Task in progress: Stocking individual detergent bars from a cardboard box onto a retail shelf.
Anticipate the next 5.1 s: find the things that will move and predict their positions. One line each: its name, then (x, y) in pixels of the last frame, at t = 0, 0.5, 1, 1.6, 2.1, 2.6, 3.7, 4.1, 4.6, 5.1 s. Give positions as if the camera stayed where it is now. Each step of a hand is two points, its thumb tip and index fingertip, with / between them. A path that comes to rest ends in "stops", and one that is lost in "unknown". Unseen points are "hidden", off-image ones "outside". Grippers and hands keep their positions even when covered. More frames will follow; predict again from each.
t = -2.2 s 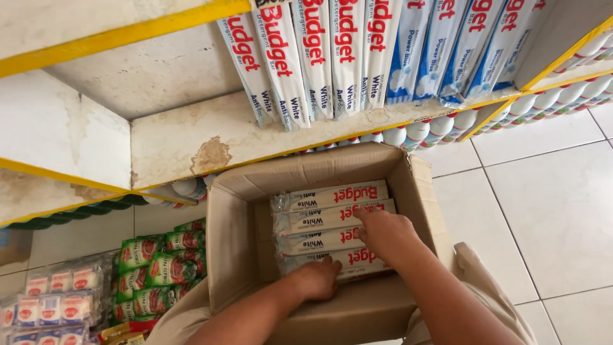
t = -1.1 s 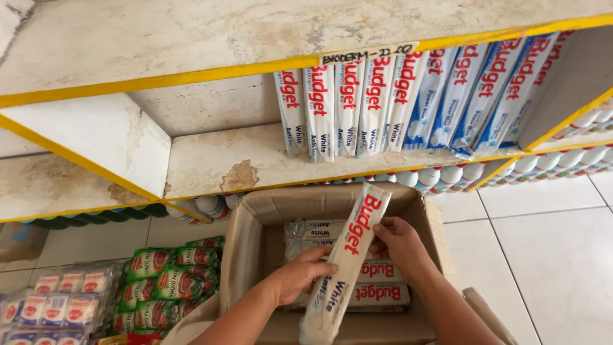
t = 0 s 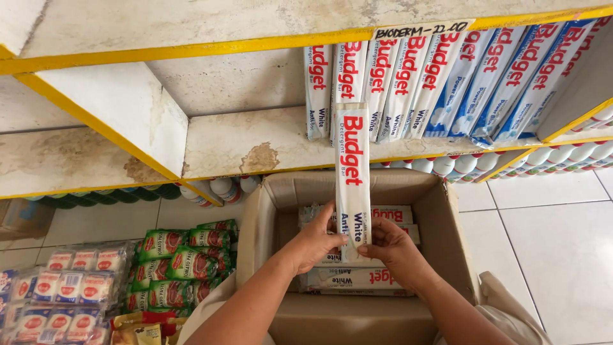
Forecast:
white Budget detergent bar: (353, 182) (326, 133) (325, 109) (314, 104) (315, 105) (318, 107) (318, 107) (317, 110) (317, 104) (317, 104)
left hand: (347, 239)/(340, 201) (323, 193)/(316, 159) (314, 152)/(312, 121) (308, 144)/(304, 115) (307, 142)/(301, 115) (310, 144)/(305, 117) (310, 145)/(306, 119) (310, 147)/(306, 121) (381, 168)/(373, 139) (383, 174)/(390, 152)
right hand: (361, 250)/(359, 226) (334, 200)/(338, 176) (324, 159)/(337, 140) (327, 156)/(329, 131) (319, 163)/(320, 137) (409, 139)/(434, 125) (442, 60)/(446, 53) (403, 144)/(431, 123) (400, 146)/(431, 118) (401, 161)/(429, 125)

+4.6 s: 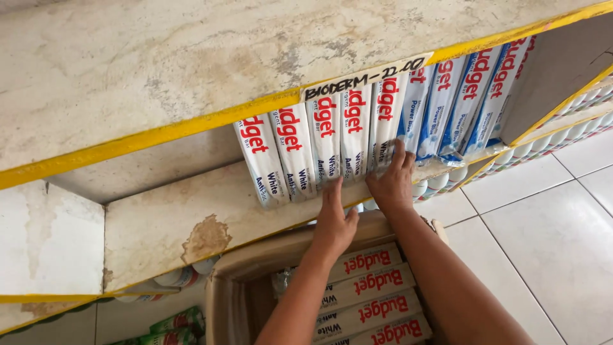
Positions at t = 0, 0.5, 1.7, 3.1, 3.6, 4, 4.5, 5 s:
white Budget detergent bar: hidden hidden (366, 316) outside outside outside (318, 310) (268, 168)
left hand: (356, 208)/(340, 176) (361, 217)/(363, 190) (302, 275)/(285, 270) outside/(329, 330) outside outside outside (272, 222)/(272, 215)
right hand: (372, 174)/(400, 138) (378, 195)/(400, 149) outside/(359, 325) outside/(344, 337) outside outside outside (286, 228)/(290, 203)

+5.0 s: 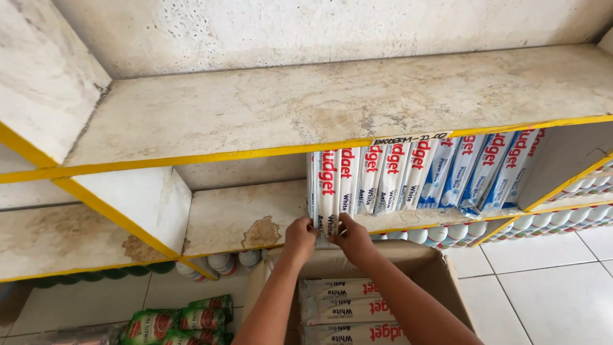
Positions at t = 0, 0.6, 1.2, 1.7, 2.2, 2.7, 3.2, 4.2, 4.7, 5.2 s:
white Budget detergent bar: hidden hidden hidden hidden hidden hidden (358, 334) (363, 330) (370, 306) (375, 310)
left hand: (318, 233)/(318, 229) (310, 217)/(306, 207) (310, 218)/(307, 203) (312, 220)/(310, 206) (312, 217)/(307, 199) (354, 232)/(352, 231) (364, 332)/(362, 326) (311, 305)/(311, 299) (358, 293)/(354, 295) (385, 330)/(372, 306)
right hand: (329, 239)/(334, 221) (329, 222)/(334, 205) (327, 219)/(331, 206) (329, 219)/(333, 209) (330, 220)/(333, 215) (359, 263)/(362, 246) (381, 342)/(380, 316) (383, 322)/(380, 306) (384, 333)/(380, 293) (381, 332)/(386, 301)

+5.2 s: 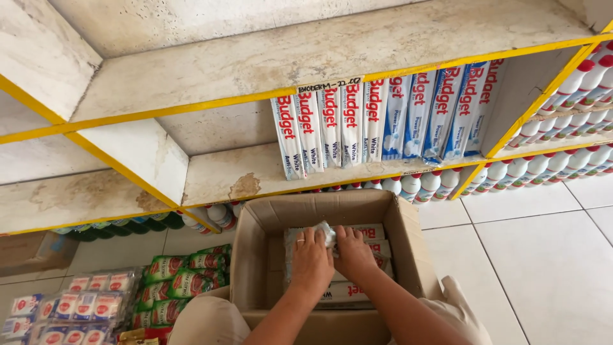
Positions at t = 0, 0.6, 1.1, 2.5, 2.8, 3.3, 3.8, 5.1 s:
white Budget detergent bar: (325, 236) (326, 262) (313, 251) (264, 132) (261, 135) (263, 137) (264, 137) (264, 127)
left hand: (329, 249)/(319, 231) (301, 278)/(309, 276) (301, 311)/(310, 296) (255, 161)/(258, 155) (259, 160)/(260, 153) (260, 161)/(256, 138) (263, 161)/(258, 143) (309, 263)/(303, 254)
right hand: (332, 255)/(339, 231) (338, 274)/(320, 228) (312, 270)/(312, 255) (265, 161)/(275, 133) (264, 167)/(267, 138) (270, 176)/(267, 152) (271, 177)/(266, 153) (346, 260)/(351, 244)

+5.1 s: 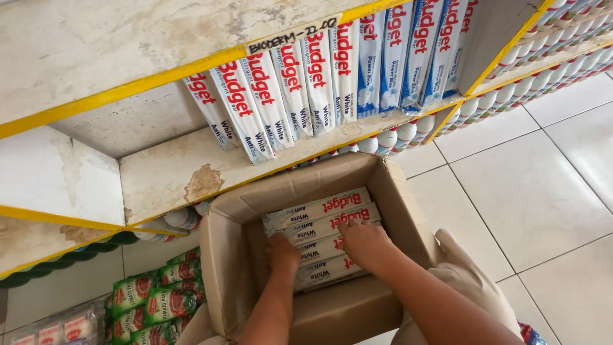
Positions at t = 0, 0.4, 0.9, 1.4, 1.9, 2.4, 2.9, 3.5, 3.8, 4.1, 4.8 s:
white Budget detergent bar: (326, 247) (333, 251) (335, 258) (318, 272) (324, 285) (319, 272) (304, 248) (243, 241) (212, 210) (185, 152) (199, 114)
left hand: (298, 252)/(289, 243) (295, 256)/(291, 260) (289, 249)/(287, 246) (302, 256)/(299, 255) (309, 284)/(302, 276) (311, 311)/(309, 284) (299, 298)/(309, 284) (277, 293)/(279, 275) (247, 259)/(247, 235) (216, 200)/(209, 181) (218, 144)/(211, 137)
right hand: (344, 248)/(345, 228) (341, 247)/(344, 229) (337, 251)/(338, 233) (327, 254)/(348, 277) (338, 253)/(333, 249) (330, 275)/(331, 262) (318, 291)/(321, 260) (282, 276)/(284, 239) (249, 247)/(254, 214) (229, 195)/(225, 160) (230, 170)/(218, 141)

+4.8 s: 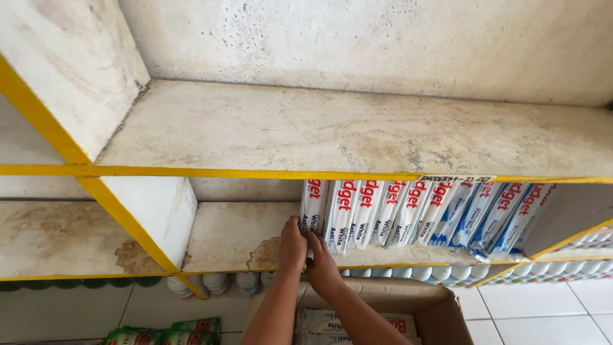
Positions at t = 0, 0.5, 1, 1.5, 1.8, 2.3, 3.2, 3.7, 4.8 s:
white Budget detergent bar: (313, 203) (317, 204) (317, 206) (319, 210) (326, 206) stops
left hand: (303, 229)/(299, 220) (304, 229)/(299, 204) (307, 231)/(301, 210) (309, 231)/(301, 208) (325, 251)/(320, 244) outside outside outside outside
right hand: (310, 261)/(309, 229) (310, 260)/(313, 230) (316, 262)/(317, 231) (319, 265)/(317, 234) (341, 274)/(338, 246) outside outside outside outside

